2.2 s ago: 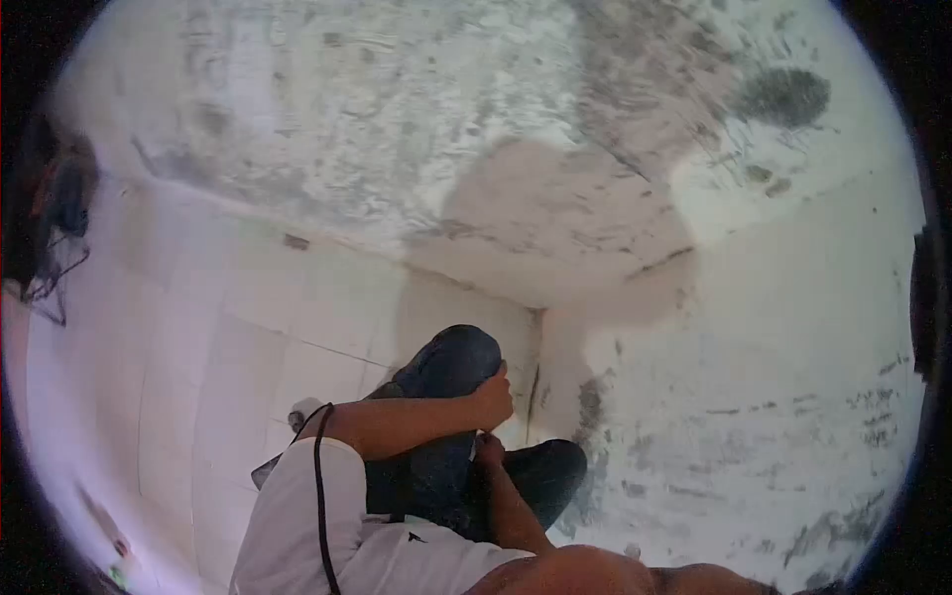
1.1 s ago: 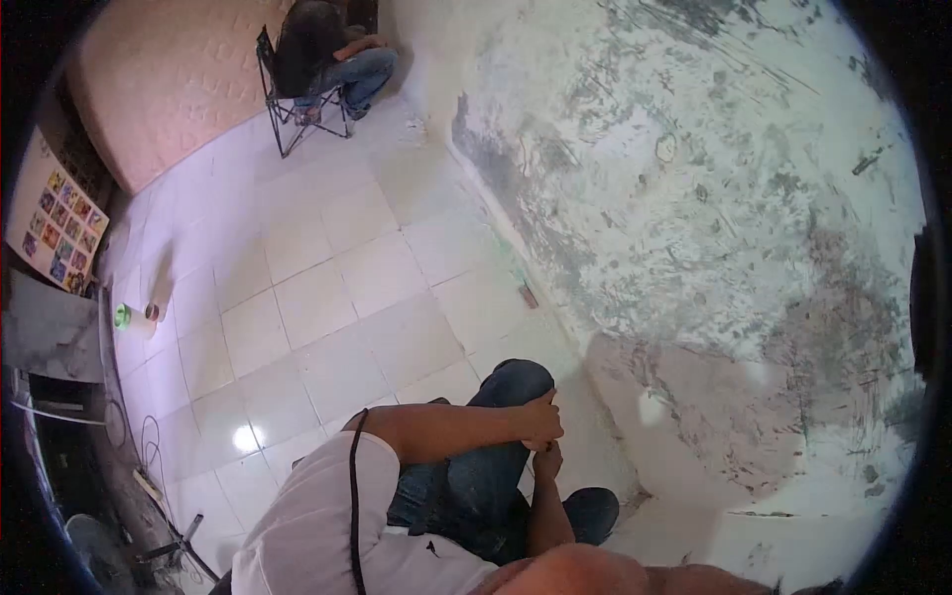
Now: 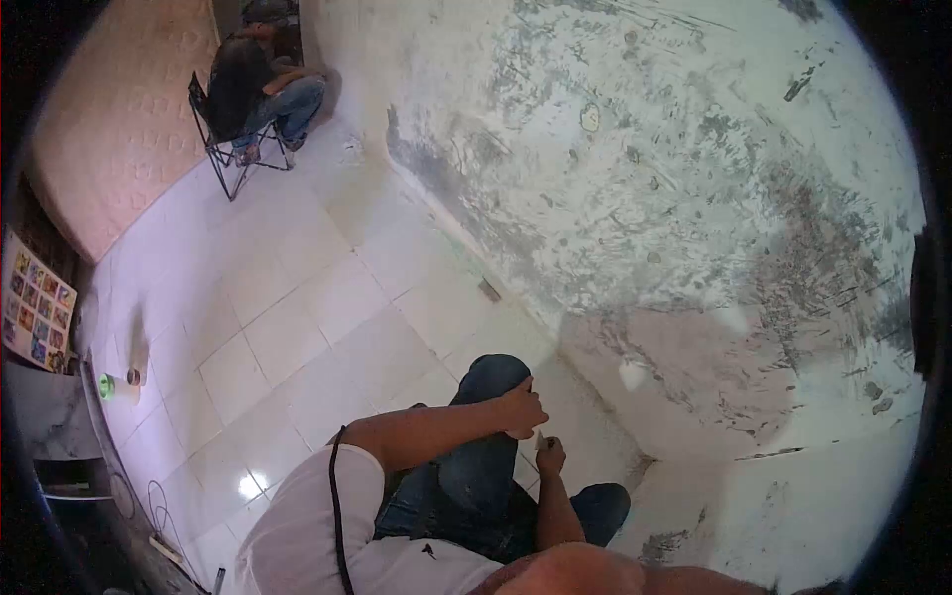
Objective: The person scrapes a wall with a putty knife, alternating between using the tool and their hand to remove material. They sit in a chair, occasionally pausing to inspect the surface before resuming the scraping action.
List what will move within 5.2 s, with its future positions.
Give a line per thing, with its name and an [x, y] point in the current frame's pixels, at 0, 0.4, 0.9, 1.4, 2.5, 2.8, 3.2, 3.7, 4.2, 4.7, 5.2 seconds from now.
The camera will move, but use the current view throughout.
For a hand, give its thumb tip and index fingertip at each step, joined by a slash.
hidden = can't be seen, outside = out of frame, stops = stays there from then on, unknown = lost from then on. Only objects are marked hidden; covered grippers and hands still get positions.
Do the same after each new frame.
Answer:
putty knife with black handle: [541, 442] [550, 464] [564, 495] [578, 507] hidden hidden hidden hidden hidden [538, 444] [539, 445]
left hand: [528, 434]/[534, 421] [548, 448]/[557, 435] [582, 488]/[594, 477] [604, 508]/[617, 503] [588, 514]/[601, 503] [582, 503]/[594, 492] [577, 485]/[585, 474] [562, 466]/[570, 453] [556, 445]/[560, 432] [567, 420]/[563, 412] [565, 422]/[560, 414]
right hand: [544, 441]/[546, 439] [551, 462]/[554, 461] [564, 492]/[567, 493] [577, 504]/[577, 505] [559, 510]/[561, 511] [557, 501]/[562, 501] [550, 491]/[555, 489] [550, 464]/[551, 466] [544, 441]/[549, 446] [534, 436]/[540, 435] [531, 436]/[540, 433]

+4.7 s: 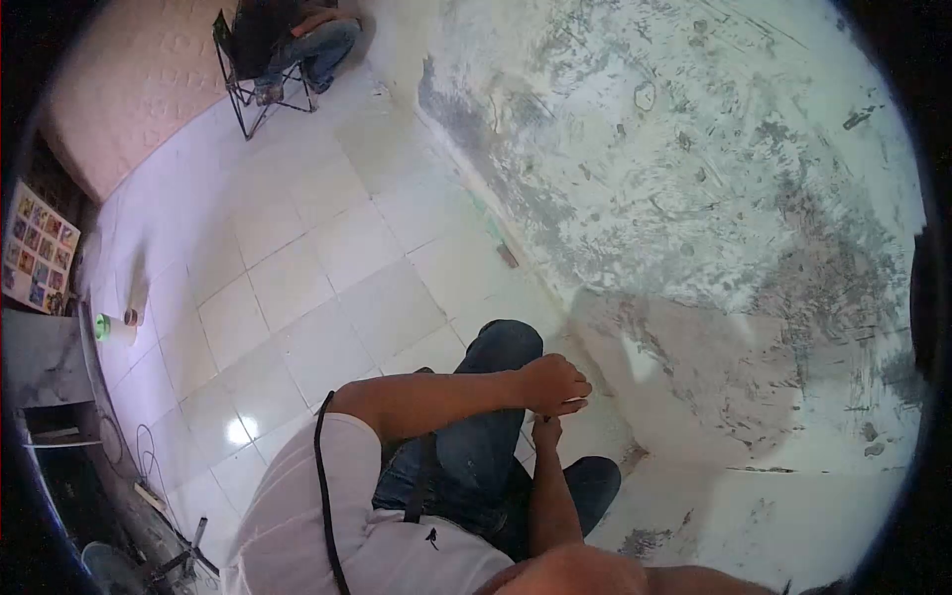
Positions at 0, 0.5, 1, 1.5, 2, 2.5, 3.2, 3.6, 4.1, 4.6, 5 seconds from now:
putty knife with black handle: [541, 421] [541, 422] [542, 421] [543, 425] [543, 422] [548, 432] [572, 490] [579, 523] [608, 591] hidden hidden
cigarette: [574, 400] [573, 401] [573, 401] [574, 405] hidden hidden [611, 488] [609, 524] [606, 563] hidden hidden
left hand: [583, 403]/[579, 394] [580, 405]/[576, 396] [579, 404]/[574, 396] [581, 406]/[576, 400] [573, 405]/[569, 399] [582, 410]/[592, 409] [616, 493]/[621, 494] [607, 543]/[612, 545] [608, 564]/[610, 565] [618, 554]/[622, 556] [621, 530]/[626, 532]
right hand: [538, 413]/[544, 412] [535, 412]/[544, 410] [537, 411]/[540, 414] [540, 418]/[544, 419] [537, 415]/[542, 414] [546, 432]/[553, 430] [569, 486]/[574, 489] [582, 518]/[582, 523] outside unknown

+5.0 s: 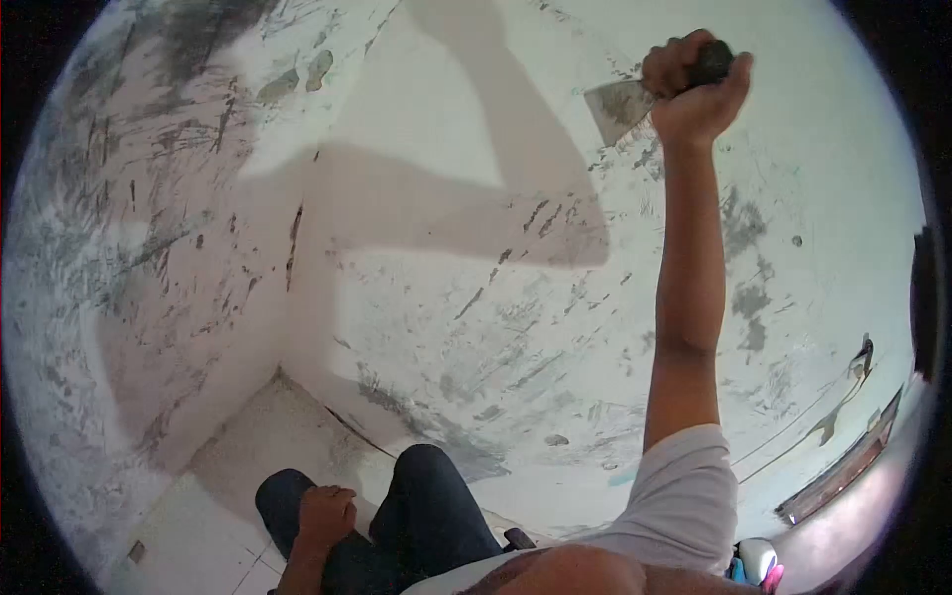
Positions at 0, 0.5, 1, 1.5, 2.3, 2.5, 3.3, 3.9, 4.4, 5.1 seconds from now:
putty knife with black handle: [649, 92] [615, 60] [552, 160] [317, 476] hidden hidden hidden [337, 521] [319, 538] [301, 545]
left hand: [352, 504]/[353, 496] [304, 515]/[304, 505] [306, 516]/[305, 506] [312, 519]/[309, 512] [308, 514]/[303, 508] [308, 518]/[304, 513] [304, 521]/[301, 516] [296, 524]/[294, 522] [196, 581]/[190, 577] outside
right hand: [751, 55]/[690, 54] outside/[637, 21] [574, 119]/[560, 149] [307, 461]/[313, 458] [326, 510]/[327, 509] [327, 514]/[324, 511] [337, 536]/[332, 534] [329, 526]/[335, 523] [312, 540]/[316, 537] [292, 539]/[293, 532]

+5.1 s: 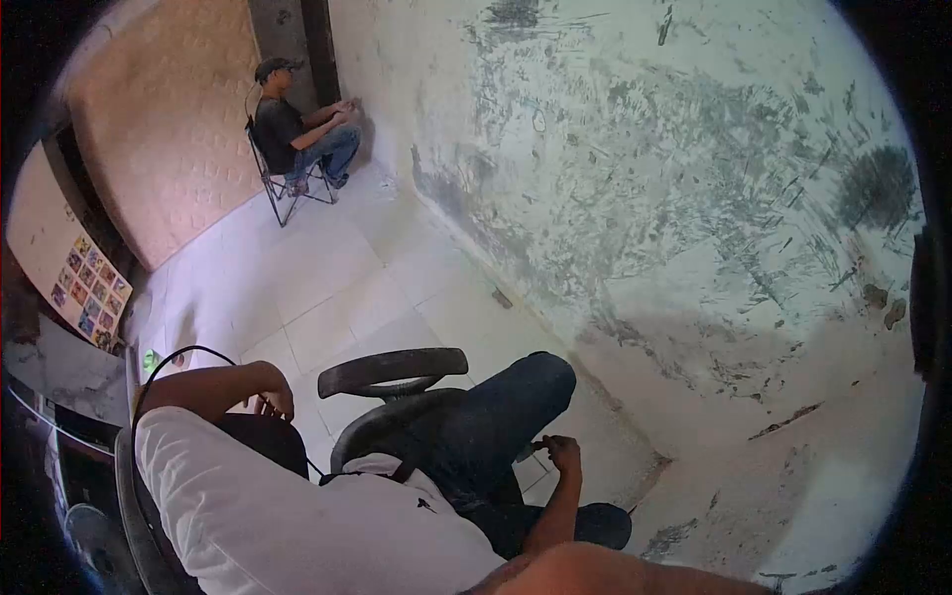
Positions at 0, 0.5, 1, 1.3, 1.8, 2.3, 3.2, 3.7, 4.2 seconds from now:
putty knife with black handle: [535, 446] [537, 445] [538, 444] [538, 445] [537, 443] [543, 444] [708, 559] hidden hidden
cigarette: hidden hidden hidden hidden hidden hidden [570, 450] [584, 457] [591, 465]
left hand: [287, 426]/[279, 428] [340, 433]/[330, 424] [390, 421]/[391, 418] [407, 423]/[410, 417] [494, 454]/[495, 444] [377, 381]/[375, 373] [568, 454]/[571, 456] [591, 468]/[597, 466] [587, 474]/[594, 472]
right hand: [545, 439]/[548, 444] [550, 434]/[550, 438] [553, 433]/[554, 438] [551, 434]/[552, 437] [550, 434]/[550, 440] [556, 435]/[554, 440] [729, 571]/[715, 564] unknown

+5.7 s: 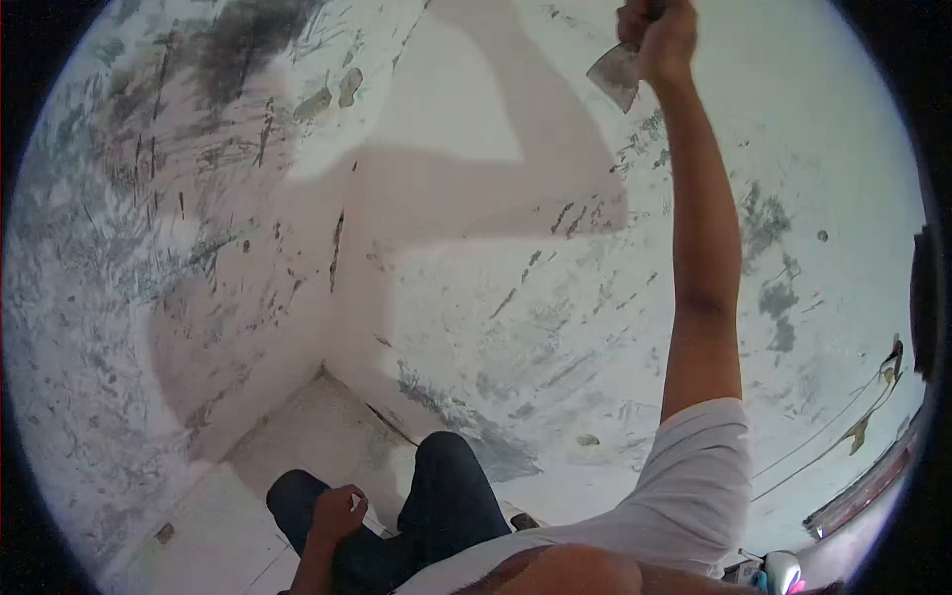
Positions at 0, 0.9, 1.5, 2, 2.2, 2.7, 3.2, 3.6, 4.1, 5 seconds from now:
putty knife with black handle: [626, 59] [618, 63] [627, 65] [618, 69] [626, 60] [621, 75] [617, 74] [608, 64] [600, 83] [601, 79]
right hand: outside/[641, 14] outside/[616, 18] outside/[643, 15] outside/[630, 16] outside/[623, 18] outside/[628, 31] outside/[632, 24] outside/[607, 23] [619, 12]/[608, 47] outside/[619, 32]

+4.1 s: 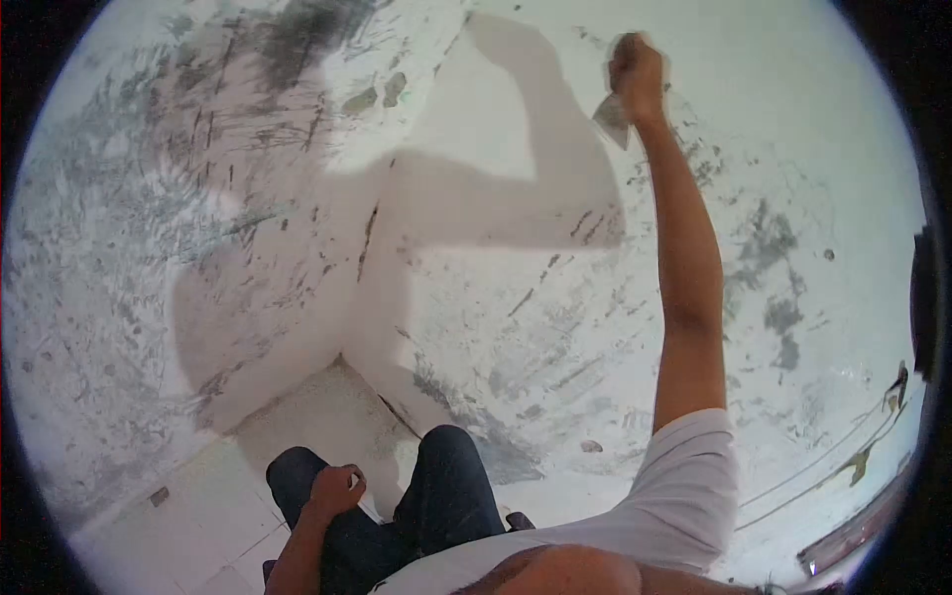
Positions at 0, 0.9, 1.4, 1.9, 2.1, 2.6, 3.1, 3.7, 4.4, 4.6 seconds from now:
putty knife with black handle: [617, 100] [618, 96] [621, 96] [625, 96] [621, 102] [599, 126] [621, 103] [622, 85] [601, 117] [615, 105]
right hand: [635, 36]/[625, 67] [651, 21]/[635, 54] [664, 26]/[643, 53] [654, 26]/[640, 58] [655, 34]/[639, 62] [631, 50]/[623, 76] [658, 38]/[639, 67] [643, 22]/[631, 52] [621, 43]/[616, 73] [641, 35]/[624, 62]

